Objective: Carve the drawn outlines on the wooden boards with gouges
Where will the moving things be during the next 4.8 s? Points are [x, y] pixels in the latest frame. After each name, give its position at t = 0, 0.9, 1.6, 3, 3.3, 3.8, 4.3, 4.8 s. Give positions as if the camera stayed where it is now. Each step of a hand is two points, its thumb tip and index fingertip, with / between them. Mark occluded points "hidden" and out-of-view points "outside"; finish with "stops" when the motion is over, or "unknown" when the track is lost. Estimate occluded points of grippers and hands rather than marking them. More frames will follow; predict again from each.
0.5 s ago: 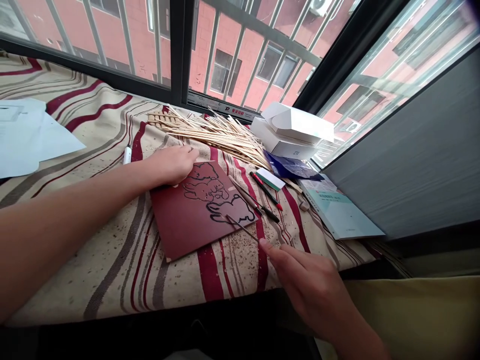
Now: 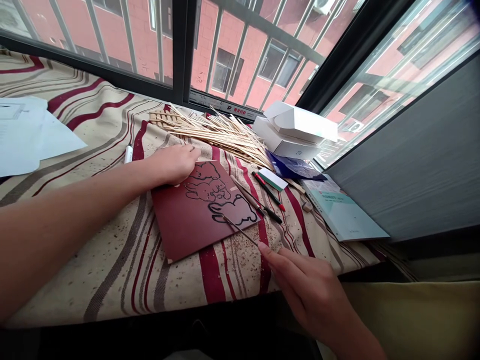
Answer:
thin metal gouge: [246, 235] [242, 231] [242, 232] [251, 231] [255, 231] [250, 230] [248, 230] [247, 232]
left hand: [183, 169]/[192, 162] [185, 166]/[192, 162] [188, 163]/[192, 162] [190, 160]/[193, 162] [187, 163]/[193, 162] [188, 162]/[193, 162] [190, 161]/[193, 162] [192, 158]/[192, 160]
right hand: [278, 266]/[256, 246] [278, 261]/[258, 247] [277, 263]/[256, 248] [286, 250]/[263, 241] [287, 250]/[264, 242] [285, 250]/[263, 242] [286, 251]/[264, 242] [281, 256]/[259, 242]

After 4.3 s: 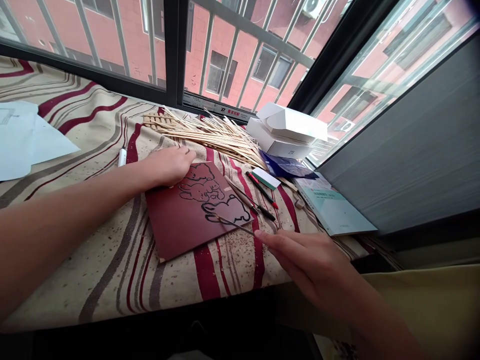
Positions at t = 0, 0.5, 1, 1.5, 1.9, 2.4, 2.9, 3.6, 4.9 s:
thin metal gouge: [243, 228] [241, 230] [239, 235] [233, 234] [234, 231] [259, 187] [258, 195] stops
white and green block: [265, 178] [265, 178] [265, 178] [265, 178] [265, 178] [265, 178] [264, 175] [233, 210] [243, 199]
right hand: [278, 246]/[257, 239] [274, 251]/[253, 240] [268, 261]/[249, 244] [269, 263]/[248, 244] [268, 261]/[247, 243] [267, 189]/[260, 182] [265, 178]/[263, 169] [250, 211]/[229, 214] [243, 216]/[224, 202]

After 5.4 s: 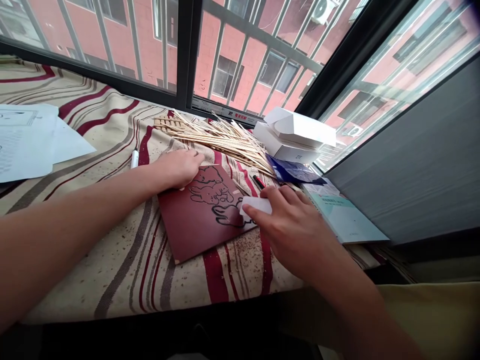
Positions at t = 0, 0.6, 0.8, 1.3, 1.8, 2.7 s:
wide metal gouge: [248, 199] [248, 199] [248, 199] [248, 199] [248, 199] [240, 184]
white and green block: [257, 207] [268, 192] [231, 205] [278, 173] [283, 177] [291, 186]
right hand: [252, 218]/[233, 207] [259, 208]/[242, 194] [241, 214]/[224, 197] [281, 180]/[276, 166] [265, 184]/[265, 186] [239, 186]/[234, 180]

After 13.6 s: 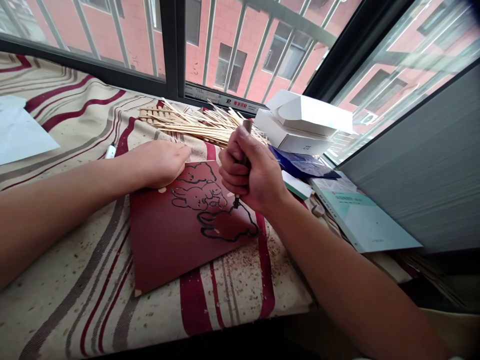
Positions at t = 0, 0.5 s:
dark red wooden board with rabbit outlines: [187, 224] [177, 229]
right hand: [235, 111]/[242, 157] [225, 120]/[235, 159]

